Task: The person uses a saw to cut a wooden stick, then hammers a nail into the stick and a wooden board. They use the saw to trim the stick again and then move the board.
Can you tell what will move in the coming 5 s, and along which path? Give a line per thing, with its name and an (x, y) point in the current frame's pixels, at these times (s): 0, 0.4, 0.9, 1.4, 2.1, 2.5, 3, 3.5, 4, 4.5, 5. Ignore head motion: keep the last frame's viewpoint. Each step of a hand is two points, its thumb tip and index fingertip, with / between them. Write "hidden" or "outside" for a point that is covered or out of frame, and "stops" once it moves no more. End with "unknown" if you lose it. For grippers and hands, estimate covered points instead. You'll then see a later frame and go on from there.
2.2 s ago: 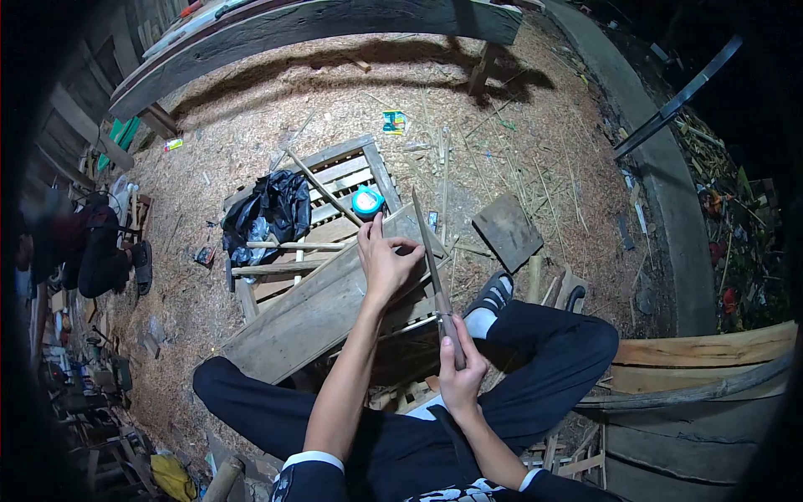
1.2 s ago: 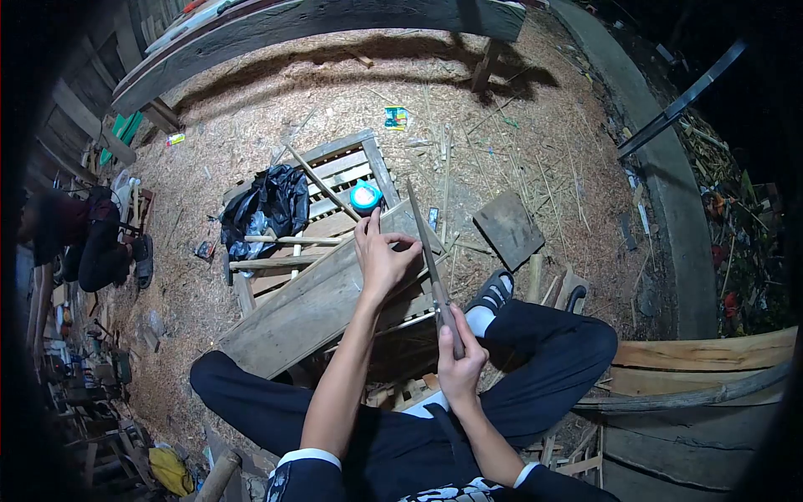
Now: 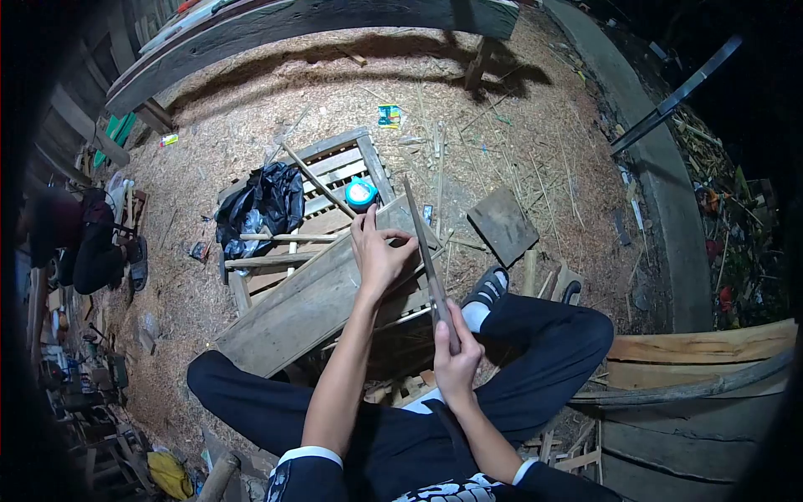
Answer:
hand saw with brown handle: (430, 269) (430, 267) (431, 272) (432, 276) (431, 280) (431, 279) (434, 283) (432, 286) (430, 268) (431, 274) (433, 285)

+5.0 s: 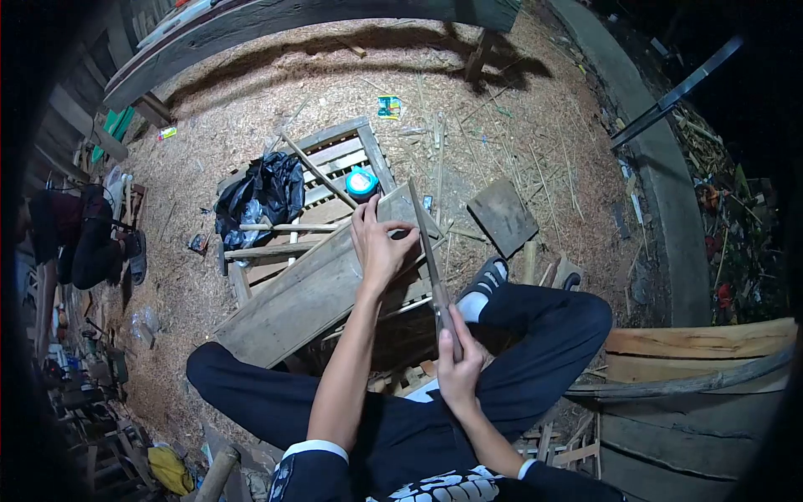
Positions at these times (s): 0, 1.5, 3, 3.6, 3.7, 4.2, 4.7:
right hand: (442, 327)/(449, 303) (447, 315)/(456, 291) (455, 334)/(464, 308) (452, 321)/(459, 298) (447, 310)/(455, 285) (451, 323)/(457, 300) (449, 328)/(454, 305)

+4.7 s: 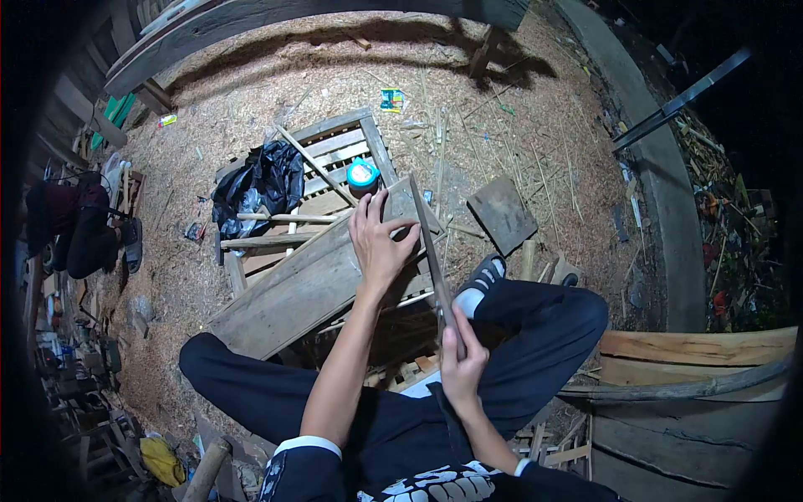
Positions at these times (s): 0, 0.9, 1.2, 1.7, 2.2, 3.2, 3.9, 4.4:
hand saw with brown handle: (437, 270) (434, 264) (432, 263) (431, 253) (435, 268) (435, 270) (437, 279) (435, 269)
right hand: (447, 324)/(453, 302) (443, 322)/(448, 300) (443, 319)/(453, 293) (439, 307)/(445, 285) (446, 325)/(454, 301) (450, 324)/(455, 301) (450, 332)/(455, 308) (450, 321)/(453, 298)

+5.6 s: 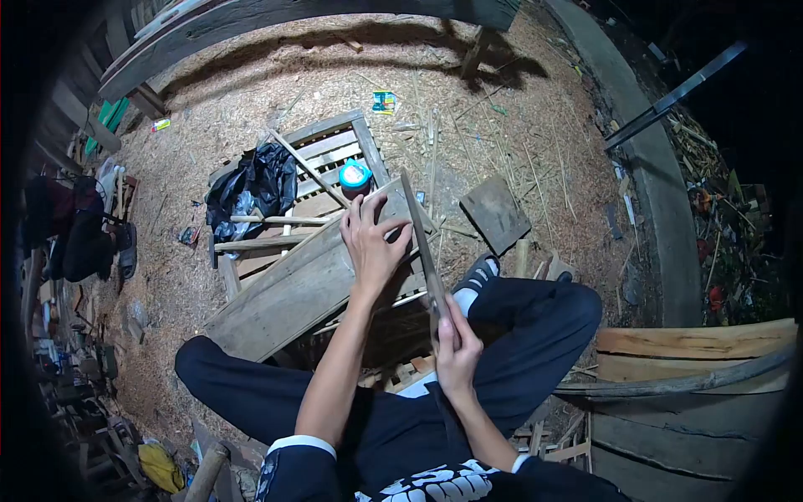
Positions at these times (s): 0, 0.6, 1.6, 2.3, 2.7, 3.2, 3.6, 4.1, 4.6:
hand saw with brown handle: (428, 262) (426, 258) (442, 195) (441, 207) (355, 207) (308, 238) (286, 219) stops
left hand: (410, 221)/(406, 214) (408, 225)/(405, 218) (410, 228)/(410, 216) (411, 227)/(408, 213) (321, 259)/(315, 246) (298, 277)/(296, 265) (410, 204)/(408, 177) (420, 145)/(423, 128) (420, 152)/(417, 136)
right hand: (443, 307)/(450, 282) (440, 311)/(448, 287) (461, 230)/(466, 213) (456, 240)/(464, 217) (369, 280)/(365, 237) (330, 288)/(326, 249) (461, 190)/(467, 171) (428, 189)/(432, 173) (417, 199)/(416, 184)

